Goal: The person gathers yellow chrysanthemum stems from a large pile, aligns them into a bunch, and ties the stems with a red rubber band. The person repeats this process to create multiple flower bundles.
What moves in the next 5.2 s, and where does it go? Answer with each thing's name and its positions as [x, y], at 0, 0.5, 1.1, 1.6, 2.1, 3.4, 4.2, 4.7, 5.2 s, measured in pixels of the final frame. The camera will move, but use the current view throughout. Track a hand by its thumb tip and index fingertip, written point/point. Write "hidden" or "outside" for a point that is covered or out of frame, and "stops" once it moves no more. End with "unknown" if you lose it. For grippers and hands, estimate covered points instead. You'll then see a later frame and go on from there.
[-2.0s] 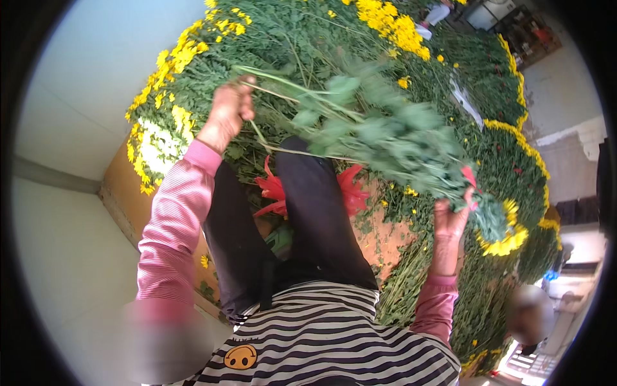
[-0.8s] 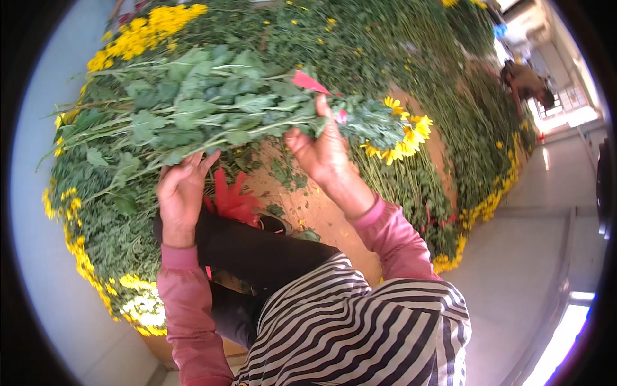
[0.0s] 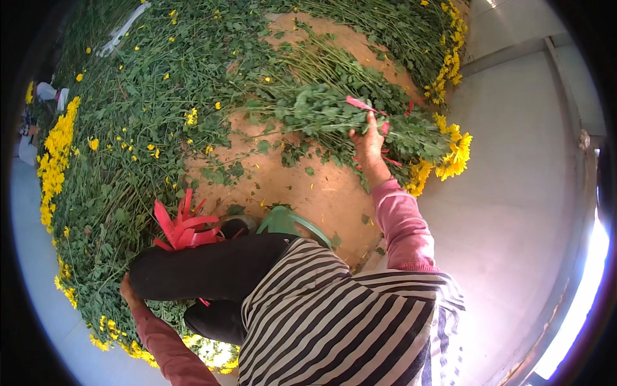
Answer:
chrysanthemum bundle tied with red band: [352, 118] [343, 119] [341, 97] [352, 108] [354, 106] hidden hidden hidden hidden
untied bunch of yellow chrysanthemums: hidden hidden hidden hidden hidden hidden [185, 335] [184, 350] [226, 382]
left hand: [127, 271]/[131, 270] [129, 286]/[125, 279] [159, 315]/[156, 308] [159, 315]/[156, 307] [160, 308]/[157, 300] [244, 320]/[239, 317] [198, 349]/[202, 342] [181, 365]/[175, 357] outside
right hand: [371, 112]/[367, 114] [300, 146]/[295, 148] [370, 111]/[357, 91] [349, 140]/[343, 123] [354, 143]/[352, 123] [221, 322]/[217, 316] [179, 307]/[181, 304] [181, 326]/[184, 324] [193, 333]/[189, 326]

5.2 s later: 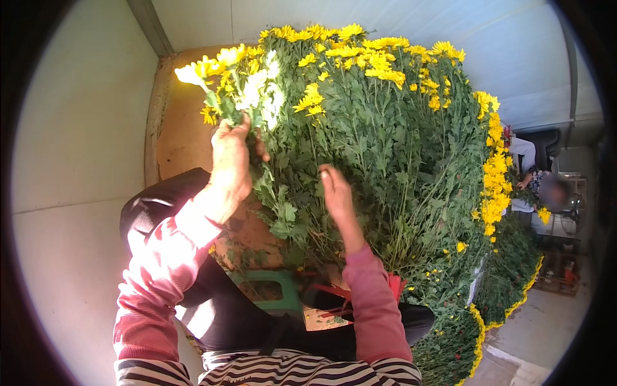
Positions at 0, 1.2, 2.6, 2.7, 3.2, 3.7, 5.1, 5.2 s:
untied bunch of yellow chrysanthemums: [249, 140] [284, 158] [339, 169] [347, 186] [209, 170] [164, 178] [170, 146] [173, 140]
left hand: [244, 116]/[249, 120] [286, 126]/[285, 137] [358, 173]/[359, 164] [365, 195]/[367, 181] [166, 104]/[185, 95] [128, 125]/[147, 104] [157, 117]/[170, 102] [159, 114]/[172, 104]
right hand: [322, 173]/[325, 165] [389, 161]/[385, 155] [407, 190]/[400, 185] [408, 201]/[396, 192] [345, 259]/[343, 245] [344, 201]/[348, 203] [360, 138]/[358, 131] [351, 141]/[349, 132]

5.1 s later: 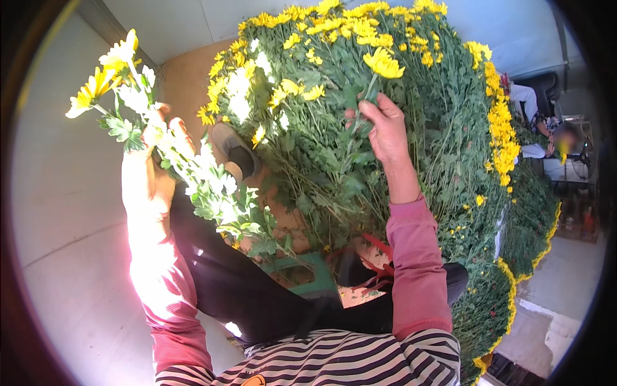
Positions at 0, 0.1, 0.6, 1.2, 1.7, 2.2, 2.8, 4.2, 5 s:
untied bunch of yellow chrysanthemums: [174, 150] [175, 142] [236, 104] [261, 91] [262, 97] [273, 104] [270, 98] [200, 103] [191, 100]
yellow chrysanthemum stem: [359, 130] [355, 124] [270, 95] hidden hidden hidden hidden hidden hidden
yellow chrysanthemum stem: hidden hidden hidden hidden hidden hidden hidden [341, 114] [248, 114]
left hand: [155, 125]/[164, 108] [156, 121]/[167, 109] [231, 82]/[237, 72] [268, 73]/[274, 70] [260, 86]/[270, 69] [291, 94]/[294, 77] [284, 87]/[297, 79] [195, 88]/[204, 77] [170, 77]/[211, 73]
right hand: [361, 104]/[357, 97] [352, 108]/[349, 99] [259, 70]/[260, 51] [263, 50]/[261, 36] [240, 56]/[225, 40] [225, 7]/[225, 0] [241, 35]/[236, 25] [346, 142]/[340, 134] [285, 172]/[281, 148]

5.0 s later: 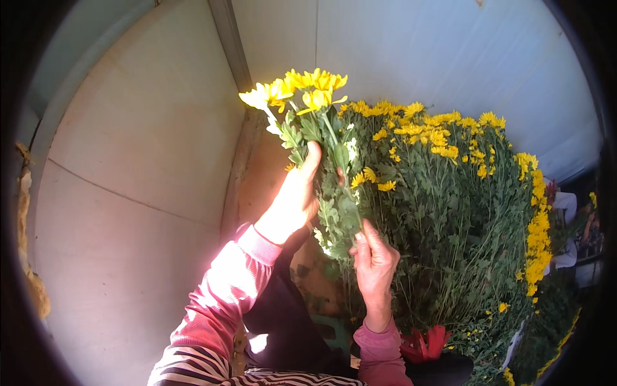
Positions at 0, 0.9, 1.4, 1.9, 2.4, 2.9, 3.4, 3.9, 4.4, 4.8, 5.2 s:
untied bunch of yellow chrysanthemums: [318, 164] [287, 184] [298, 185] [303, 181] [299, 179] [295, 179] [289, 179] [363, 191] [402, 204] stops
left hand: [312, 142]/[335, 151] [282, 155]/[293, 151] [291, 157]/[301, 154] [300, 157]/[310, 155] [292, 158]/[298, 154] [289, 176]/[289, 152] [290, 155]/[294, 164] [376, 184]/[373, 176] [414, 195]/[410, 192] [417, 199]/[410, 189] [417, 205]/[410, 191]
right hand: [359, 238]/[362, 220] [393, 252]/[398, 245] [398, 253]/[401, 250] [397, 236]/[394, 237] [394, 239]/[398, 234] [390, 228]/[388, 227] [364, 226]/[375, 220] [373, 219]/[393, 199] [446, 175]/[437, 157] [442, 181]/[440, 166] [444, 185]/[447, 176]

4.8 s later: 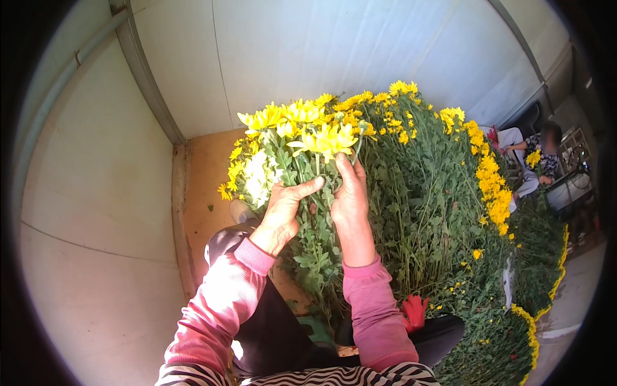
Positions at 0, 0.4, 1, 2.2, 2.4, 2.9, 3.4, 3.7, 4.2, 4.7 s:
untied bunch of yellow chrysanthemums: [310, 188] [310, 191] [297, 194] [216, 198] [239, 186] [263, 189] [284, 187] [284, 197] [216, 217] [209, 212]
left hand: [321, 179]/[317, 172] [325, 184]/[316, 174] [313, 187]/[306, 177] [212, 175]/[219, 181] [237, 169]/[250, 179] [268, 169]/[273, 183] [280, 177]/[296, 174] [296, 193]/[301, 182] [206, 186]/[210, 197] [203, 183]/[206, 189]
right hand: [341, 155]/[338, 143] [348, 159]/[351, 150] [357, 244]/[367, 241] [339, 185]/[347, 179] [359, 173]/[368, 166] [342, 179]/[349, 165] [301, 210]/[301, 188] [287, 216]/[316, 177] [336, 201]/[336, 196] [303, 232]/[308, 220]

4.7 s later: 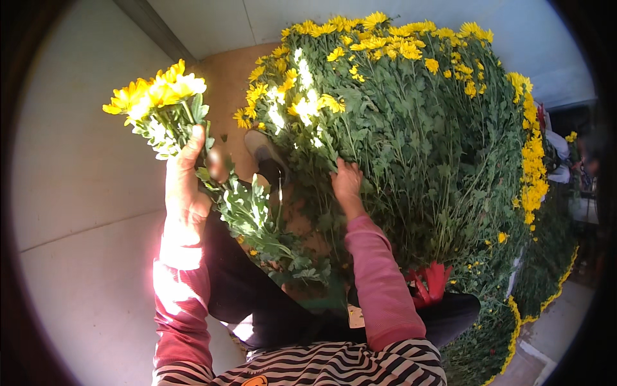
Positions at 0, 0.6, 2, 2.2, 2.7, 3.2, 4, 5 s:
untied bunch of yellow chrysanthemums: [207, 169] [246, 143] [221, 173] [210, 172] [195, 165] [212, 163] [218, 162] [245, 150]
yellow chrysanthemum stem: hidden hidden hidden hidden [403, 113] [405, 117] [415, 112] [326, 114]
left hand: [197, 128]/[203, 135] [208, 109]/[244, 109] [234, 191]/[253, 161] [209, 147]/[220, 138] [190, 140]/[195, 146] [209, 137]/[210, 144] [220, 217]/[220, 141] [253, 142]/[266, 149]
right hand: [332, 173]/[340, 159] [356, 179]/[351, 169] [318, 177]/[324, 163] [378, 144]/[387, 133] [398, 132]/[407, 123] [393, 135]/[406, 130] [416, 132]/[424, 145] [356, 168]/[348, 184]

